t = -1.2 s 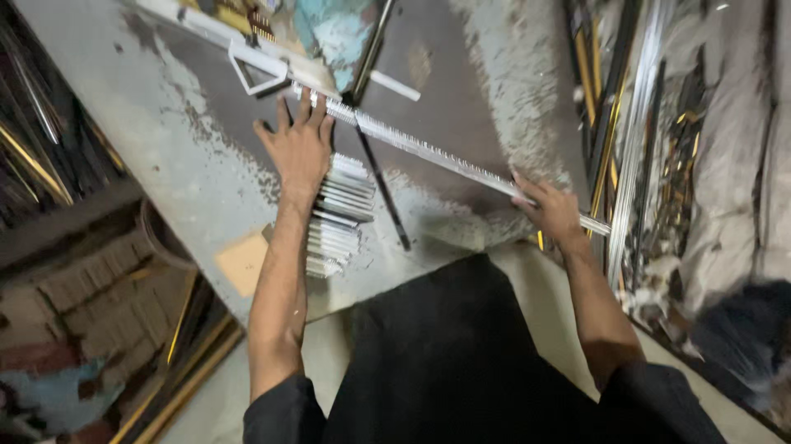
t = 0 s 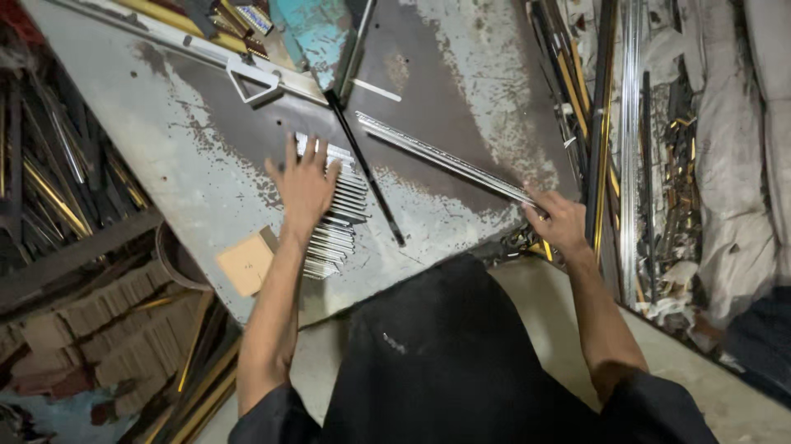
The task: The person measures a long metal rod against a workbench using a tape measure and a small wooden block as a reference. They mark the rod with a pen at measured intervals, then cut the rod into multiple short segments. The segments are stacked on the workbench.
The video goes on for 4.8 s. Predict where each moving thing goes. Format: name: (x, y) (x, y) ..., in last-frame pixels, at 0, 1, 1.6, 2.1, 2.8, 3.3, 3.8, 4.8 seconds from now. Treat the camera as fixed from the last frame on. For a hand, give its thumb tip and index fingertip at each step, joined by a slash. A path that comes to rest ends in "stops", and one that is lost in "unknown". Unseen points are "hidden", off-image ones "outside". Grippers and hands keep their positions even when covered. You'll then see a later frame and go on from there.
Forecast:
long silver patterned strip: (451, 163) (443, 142) (380, 139) (408, 149) (371, 139) (385, 162) (348, 148) (312, 201)
small square wooden block: (245, 264) (245, 264) (245, 264) (245, 264) (245, 264) (245, 264) (245, 264) (231, 383)
left hand: (333, 153)/(321, 132) (329, 151)/(320, 126) (336, 137)/(327, 111) (335, 164)/(326, 147) (343, 148)/(335, 120) (337, 173)/(326, 151) (343, 167)/(334, 142) (293, 327)/(225, 309)
right hand: (523, 203)/(526, 182) (489, 180)/(489, 158) (442, 164)/(439, 152) (452, 163)/(452, 156) (416, 164)/(422, 155) (411, 165)/(408, 155) (418, 167)/(419, 159) (323, 331)/(311, 307)

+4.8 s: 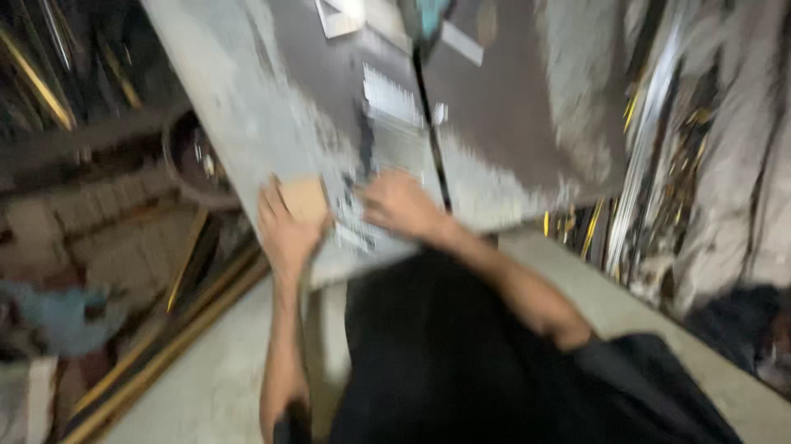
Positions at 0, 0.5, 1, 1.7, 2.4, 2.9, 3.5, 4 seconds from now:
small square wooden block: (303, 199) outside hidden hidden hidden hidden hidden hidden
small bunch of short silver and black segments: (353, 239) (353, 239) (353, 239) (350, 254) (335, 263) (340, 275) (343, 265) (339, 274)
bunch of short silver segments: (371, 206) (371, 206) (371, 206) (371, 206) (371, 206) (371, 206) (368, 205) (356, 238)
left hand: (330, 214)/(271, 178) (313, 61)/outside (309, 148)/(316, 150) (356, 285)/(349, 260) (354, 285)/(345, 271) (358, 292)/(345, 279) (358, 290)/(346, 274) (355, 297)/(346, 279)
right hand: (367, 212)/(360, 187) (430, 167)/(428, 158) (432, 172)/(431, 163) (360, 271)/(362, 256) (355, 284)/(342, 267) (352, 265)/(346, 248) (367, 242)/(353, 221) (347, 275)/(342, 261)

